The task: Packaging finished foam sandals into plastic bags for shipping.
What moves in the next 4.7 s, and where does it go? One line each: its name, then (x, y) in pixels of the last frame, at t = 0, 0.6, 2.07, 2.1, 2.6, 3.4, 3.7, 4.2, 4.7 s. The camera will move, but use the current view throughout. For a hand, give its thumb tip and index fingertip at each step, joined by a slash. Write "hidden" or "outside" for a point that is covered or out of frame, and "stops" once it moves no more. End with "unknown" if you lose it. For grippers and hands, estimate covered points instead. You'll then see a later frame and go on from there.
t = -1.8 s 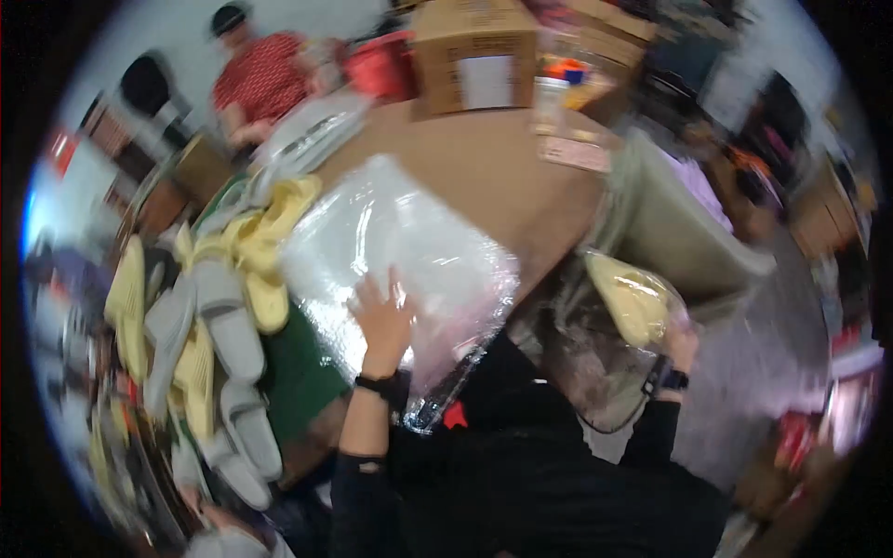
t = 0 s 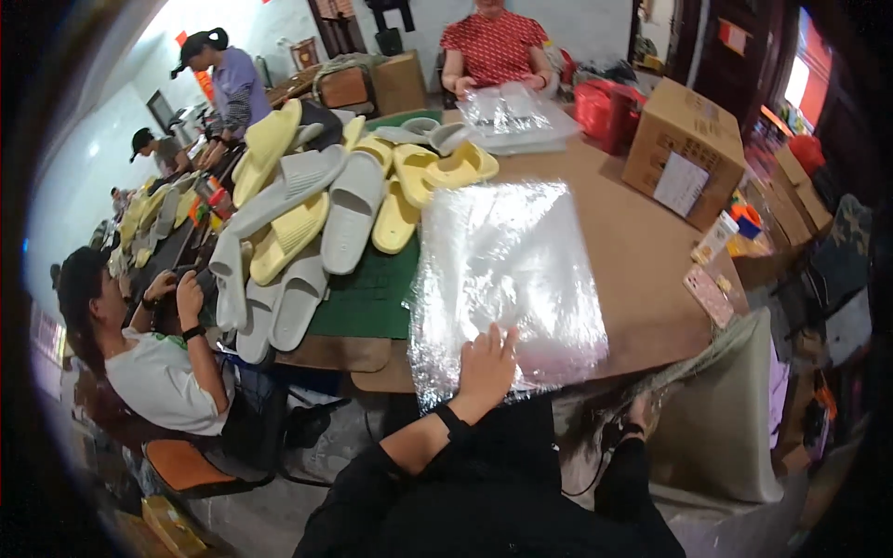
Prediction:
grey foam sandal: (283, 193) (283, 193) (306, 179) (308, 178) (334, 140) (504, 128) (512, 174) (554, 219) (593, 270)
grey foam sandal: hidden hidden (387, 119) (390, 119) (429, 87) (410, 146) (415, 195) (501, 213) (521, 279)
left hand: (510, 361)/(508, 329) (369, 283)/(345, 249) (310, 223)/(296, 198) (314, 221)/(301, 194) (343, 189)/(335, 163) (492, 225)/(480, 175) (528, 353)/(531, 309) (529, 369)/(532, 339) (530, 372)/(532, 348)
right hand: (648, 385)/(655, 388) (701, 420)/(701, 416) (416, 117)/(428, 104) (423, 114)/(436, 102) (453, 142)/(440, 123) (477, 183)/(483, 165) (545, 199)/(557, 158) (588, 261)/(610, 210) (611, 291)/(623, 262)

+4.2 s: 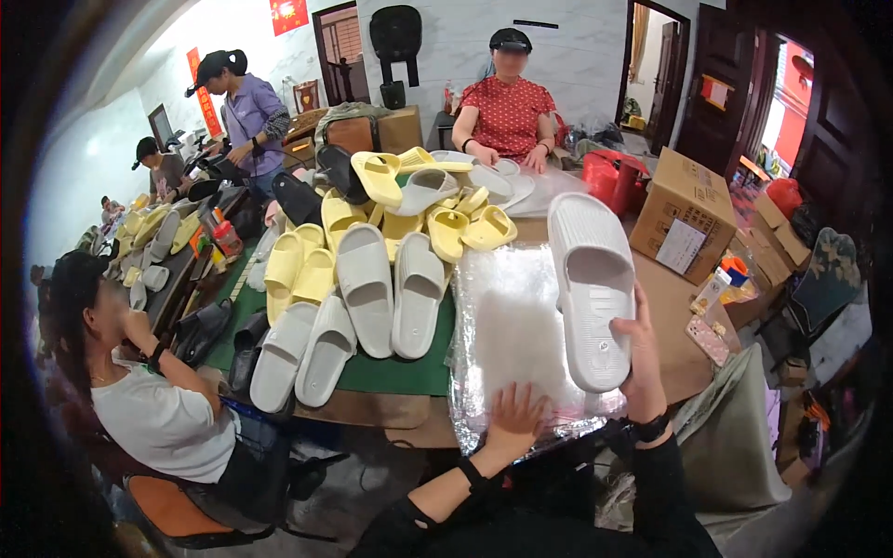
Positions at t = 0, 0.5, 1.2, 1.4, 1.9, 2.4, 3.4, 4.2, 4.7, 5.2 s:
grey foam sandal: (592, 289) (598, 330) (593, 320) (587, 329) (587, 329) (587, 329) (571, 393) (548, 410) (606, 401) (614, 382)
grey foam sandal: (565, 286) (542, 342) (536, 339) (536, 339) (536, 339) (536, 339) (537, 428) (549, 463) (552, 440) (558, 411)
clear plastic bag: (530, 346) (530, 346) (530, 346) (530, 346) (530, 346) (530, 346) (530, 346) (530, 346) (535, 333) (529, 325)
right hand: (617, 322)/(628, 278) (613, 347)/(620, 320) (591, 356)/(603, 332) (547, 382)/(550, 356) (537, 378)/(545, 352) (536, 377)/(545, 351) (555, 442)/(535, 408) (579, 471)/(552, 439) (569, 448)/(567, 439) (578, 417)/(580, 415)

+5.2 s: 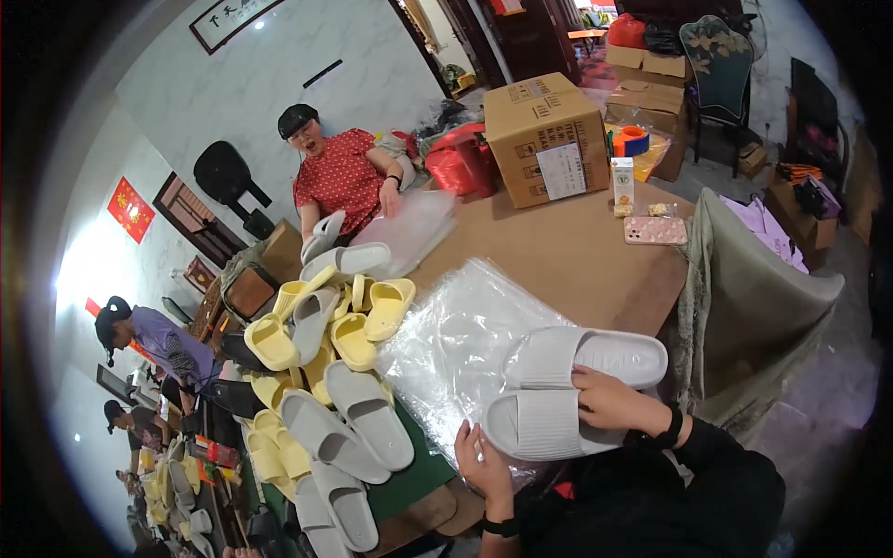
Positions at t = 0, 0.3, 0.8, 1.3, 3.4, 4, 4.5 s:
grey foam sandal: (586, 359) (608, 363) (588, 363) (562, 377) (510, 366) (503, 363) (503, 363)
grey foam sandal: (553, 424) (569, 421) (541, 415) (509, 421) (462, 391) stops
clear plastic bag: (477, 363) (481, 362) (492, 360) (485, 353) (493, 368) stops
left hand: (484, 436)/(477, 426) (494, 424)/(488, 416) (522, 426)/(519, 413) (528, 440)/(475, 437) (515, 444)/(471, 439) stops
right hand: (577, 412)/(578, 407) (586, 421)/(579, 408) (558, 427)/(562, 415) (538, 437)/(546, 427) (532, 437)/(529, 395) (533, 436)/(528, 408) (534, 436)/(528, 407)

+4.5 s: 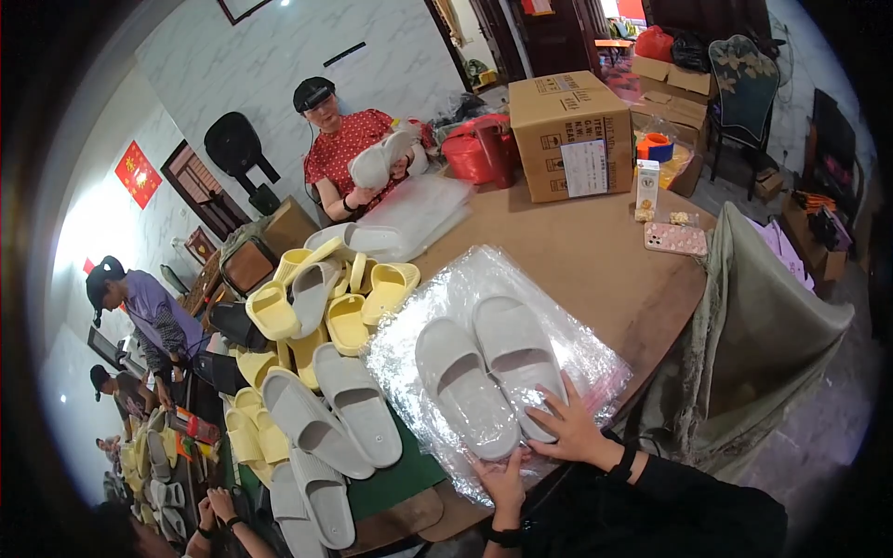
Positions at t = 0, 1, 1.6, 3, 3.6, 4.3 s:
right hand: (534, 442)/(531, 411) (543, 429)/(556, 386) (551, 418)/(565, 412) (522, 428)/(534, 439) (511, 433)/(511, 432) (509, 435)/(503, 428)

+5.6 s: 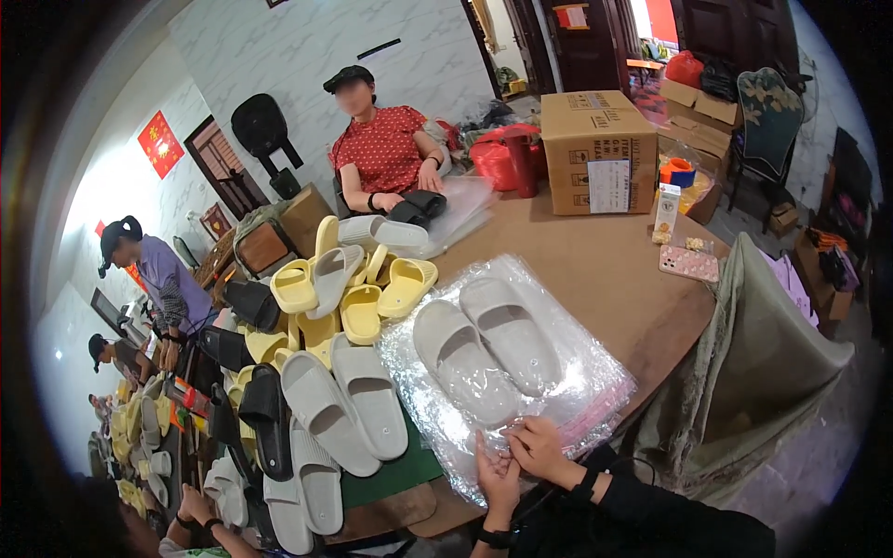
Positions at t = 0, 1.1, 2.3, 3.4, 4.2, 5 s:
left hand: (519, 456)/(475, 433) (519, 457)/(477, 434) (520, 458)/(478, 434) (519, 454)/(479, 430) (518, 454)/(476, 431) (513, 427)/(510, 414)
right hand: (512, 437)/(507, 433) (512, 438)/(507, 433) (514, 440)/(509, 430) (514, 437)/(510, 428) (512, 438)/(506, 431) (551, 444)/(537, 453)

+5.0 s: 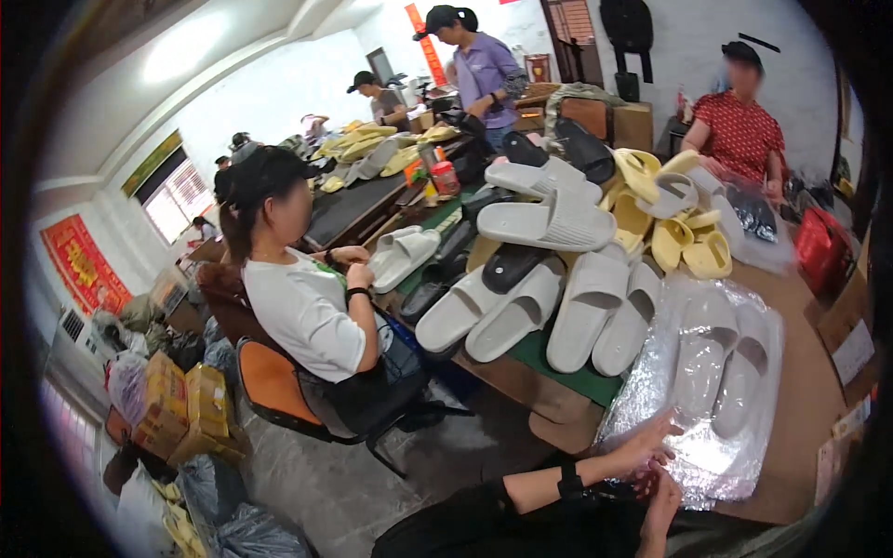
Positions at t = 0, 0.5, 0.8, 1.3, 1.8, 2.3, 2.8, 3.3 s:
left hand: (666, 430)/(669, 419) (652, 485)/(677, 449) (535, 463)/(524, 474) (470, 475)/(469, 486) (471, 480)/(475, 487) (486, 469)/(489, 474) (524, 461)/(529, 464) outside
right hand: (668, 469)/(652, 465) (708, 448)/(692, 437) (706, 450)/(695, 449) (708, 440)/(699, 429) (703, 433)/(694, 426) (693, 432)/(687, 423) (694, 419)/(688, 418) (683, 424)/(679, 429)

